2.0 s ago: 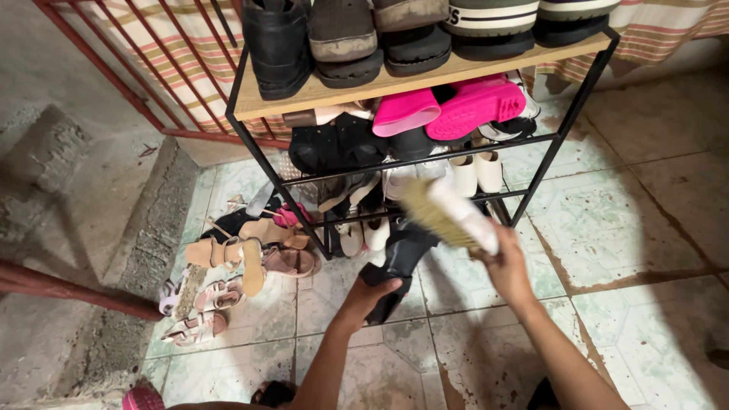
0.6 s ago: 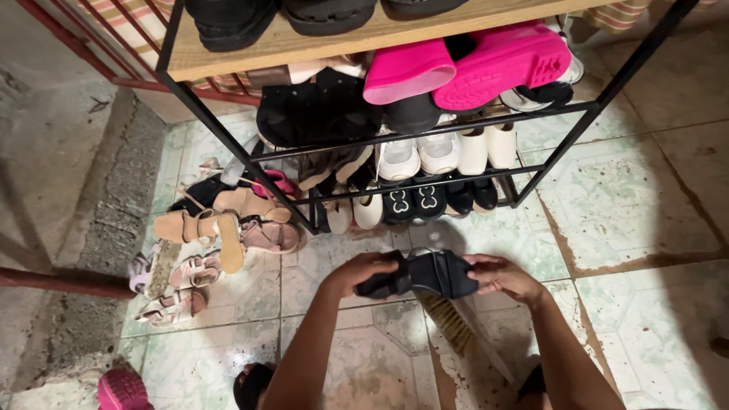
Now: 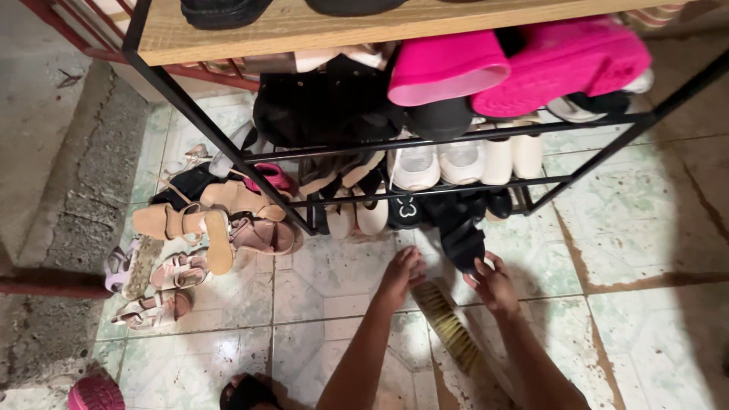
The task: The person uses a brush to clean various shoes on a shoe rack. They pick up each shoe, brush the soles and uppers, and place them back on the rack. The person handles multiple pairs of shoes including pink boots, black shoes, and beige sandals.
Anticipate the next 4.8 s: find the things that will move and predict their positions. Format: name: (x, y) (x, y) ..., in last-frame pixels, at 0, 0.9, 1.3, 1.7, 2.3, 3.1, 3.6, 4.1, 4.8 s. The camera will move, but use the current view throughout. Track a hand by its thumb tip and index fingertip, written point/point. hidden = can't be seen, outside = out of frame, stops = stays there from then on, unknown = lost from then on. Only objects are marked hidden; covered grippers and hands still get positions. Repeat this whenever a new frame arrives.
white hand brush with yellow bristles: (453, 329) (453, 329) (450, 317) (394, 294) (393, 296) (391, 303) (416, 261) (429, 286) (441, 265)
black slide sandal: (460, 237) (436, 205) (436, 205) (436, 205) (436, 205) (436, 205) (436, 205) hidden hidden
pale pink strappy sandal with white sole edge: (265, 236) (265, 236) (265, 236) (265, 236) (263, 231) (253, 278) (242, 295) (363, 230) (440, 252)
left hand: (413, 253)/(415, 250) (381, 264)/(387, 260) (355, 271)/(361, 268) (313, 273)/(309, 271) (273, 236)/(279, 235) (258, 286)/(256, 270) (251, 345)/(266, 303) (335, 267)/(413, 282) (376, 254)/(454, 271)
right hand: (479, 260)/(482, 251) (447, 264)/(460, 253) (427, 349)/(457, 312) (378, 322)/(397, 285) (372, 320)/(387, 278) (381, 325)/(401, 314) (430, 318)/(432, 296) outside/(503, 392) (505, 359)/(515, 334)

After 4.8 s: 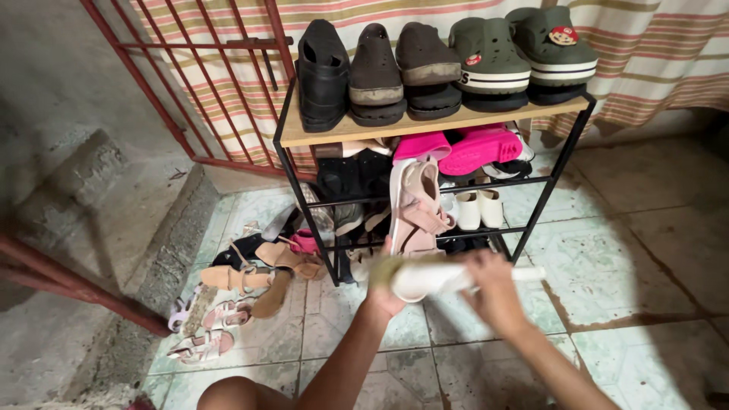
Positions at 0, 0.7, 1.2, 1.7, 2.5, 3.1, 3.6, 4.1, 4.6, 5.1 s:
white hand brush with yellow bristles: (433, 278) (473, 259) (463, 264) (452, 267) (508, 243) (498, 239) (526, 230) (482, 240) (475, 243) (462, 251)
pale pink strappy sandal with white sole edge: (417, 222) (423, 237) (425, 243) (452, 234) (440, 264) (441, 265) (441, 252) (437, 269) (425, 277) (424, 281)
left hand: (387, 236)/(430, 248) (395, 247)/(424, 251) (395, 251)/(420, 256) (409, 260)/(414, 253) (421, 278)/(416, 262) (419, 277)/(416, 264) (412, 266)/(420, 259) (440, 281)/(429, 252) (419, 277)/(417, 250) (419, 276)/(415, 251)
right hand: (461, 292)/(461, 269) (495, 275)/(495, 247) (488, 281)/(490, 257) (489, 284)/(488, 257) (528, 263)/(532, 238) (522, 267)/(526, 244) (543, 262)/(547, 243) (496, 269)/(501, 245) (501, 258)/(502, 234) (485, 265)/(488, 242)

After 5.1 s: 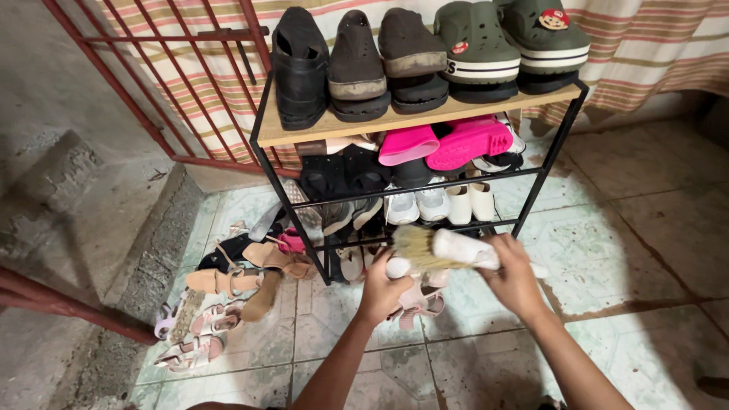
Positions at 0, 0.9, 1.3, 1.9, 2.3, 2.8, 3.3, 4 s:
white hand brush with yellow bristles: (453, 251) (444, 240) (455, 246) (466, 247) (415, 270) (413, 263) (441, 237) (403, 264)
pale pink strappy sandal with white sole edge: (415, 285) (410, 271) (370, 246) (380, 250) (396, 244) (398, 239) (382, 254) (394, 285)
left hand: (409, 277)/(405, 250) (389, 263)/(384, 235) (337, 252)/(333, 226) (351, 256)/(339, 230) (355, 253)/(355, 243) (344, 247)/(343, 236) (357, 251)/(350, 233) (359, 253)/(359, 237)
right hand: (478, 264)/(480, 241) (458, 271)/(464, 251) (472, 269)/(482, 244) (484, 269)/(493, 251) (450, 288)/(448, 264) (450, 284)/(453, 260) (467, 261)/(478, 238) (444, 281)/(447, 260)

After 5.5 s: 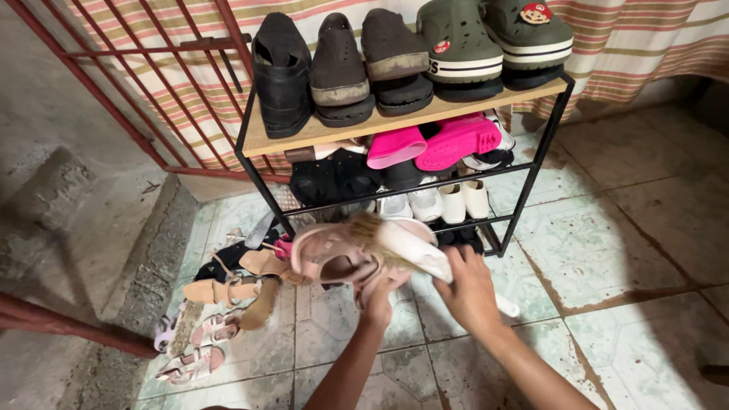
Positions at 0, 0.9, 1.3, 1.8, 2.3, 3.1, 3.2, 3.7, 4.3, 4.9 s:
white hand brush with yellow bristles: (408, 248) (461, 233) (444, 285) (416, 262) (413, 249) (436, 274) (441, 263) (430, 268) (418, 273) (413, 303)
pale pink strappy sandal with white sole edge: (347, 253) (354, 249) (349, 254) (329, 266) (332, 272) (338, 277) (340, 269) (347, 276) (337, 276) (325, 273)
left hand: (385, 268)/(377, 256) (385, 265)/(370, 259) (372, 262)/(368, 253) (366, 261)/(366, 247) (370, 265)/(364, 256) (365, 272)/(363, 254) (355, 275)/(352, 256) (378, 281)/(367, 270) (370, 279)/(362, 275) (355, 272)/(350, 265)
right hand: (439, 282)/(446, 255) (473, 272)/(485, 253) (468, 304)/(477, 280) (441, 289)/(450, 265) (447, 277)/(450, 254) (448, 296)/(452, 270) (459, 288)/(461, 268) (446, 296)/(457, 271) (438, 305)/(445, 277) (438, 328)/(437, 299)

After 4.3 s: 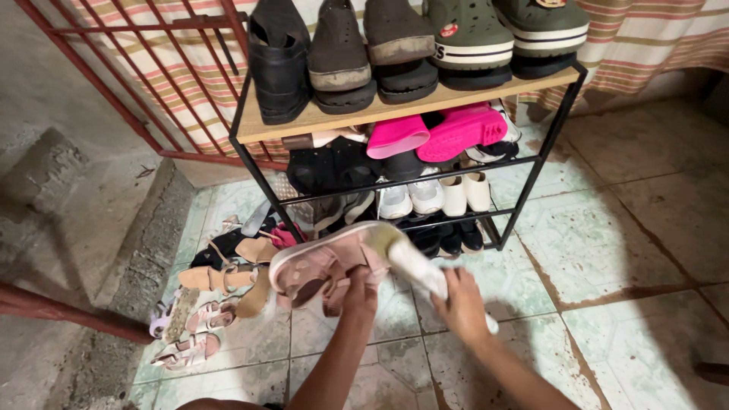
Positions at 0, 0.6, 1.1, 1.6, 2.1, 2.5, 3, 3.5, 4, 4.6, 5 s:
white hand brush with yellow bristles: (415, 264) (409, 294) (447, 284) (421, 288) (460, 261) (546, 245) (559, 245) (545, 237) (533, 239) (528, 241) (511, 246)
pale pink strappy sandal with white sole edge: (333, 265) (320, 262) (359, 255) (373, 246) (379, 257) (448, 246) (490, 209) (503, 199) (488, 196) (489, 189) (492, 190)
left hand: (366, 269)/(358, 264) (351, 262)/(345, 254) (359, 273)/(356, 270) (382, 283)/(364, 261) (362, 284)/(354, 258) (424, 265)/(424, 253) (490, 225)/(477, 207) (495, 223)/(490, 200) (486, 196)/(469, 182) (494, 188)/(463, 182) (486, 205)/(459, 201)
right hand: (434, 297)/(442, 269) (433, 319)/(433, 291) (449, 305)/(443, 289) (423, 314)/(414, 301) (459, 287)/(447, 276) (542, 265)/(531, 260) (553, 262)/(545, 256) (536, 252)/(531, 244) (525, 254)/(525, 241) (522, 256)/(522, 246) (505, 265)/(505, 250)

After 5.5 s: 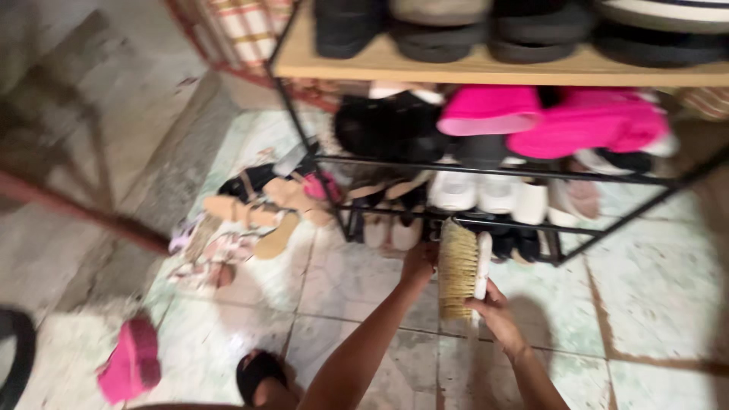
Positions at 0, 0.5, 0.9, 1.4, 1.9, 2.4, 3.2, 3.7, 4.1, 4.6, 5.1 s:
white hand brush with yellow bristles: (465, 273) (381, 277) (365, 276) (379, 279) (378, 277) (371, 274) (508, 267) (542, 283) (459, 315) (457, 300) (556, 275)
beige heeled sandal with ankle strap: (297, 199) (297, 199) (297, 199) (298, 198) (290, 201) (256, 205) (390, 214) (464, 263) (457, 272) (463, 264) (490, 293)
left hand: (436, 254)/(442, 251) (345, 248)/(355, 251) (327, 235)/(318, 237) (321, 219)/(305, 218) (308, 214)/(311, 213) (251, 234)/(276, 219) (364, 230)/(384, 229) (425, 260)/(447, 261) (417, 285)/(436, 277) (422, 276)/(427, 270) (443, 290)/(454, 282)
right hand: (466, 302)/(467, 276) (387, 296)/(391, 275) (373, 294)/(381, 278) (386, 299)/(397, 284) (384, 295)/(397, 277) (377, 295)/(384, 269) (527, 311)/(544, 284) (558, 314)/(577, 290) (485, 339)/(495, 314) (493, 324)/(506, 305) (568, 315)/(613, 293)

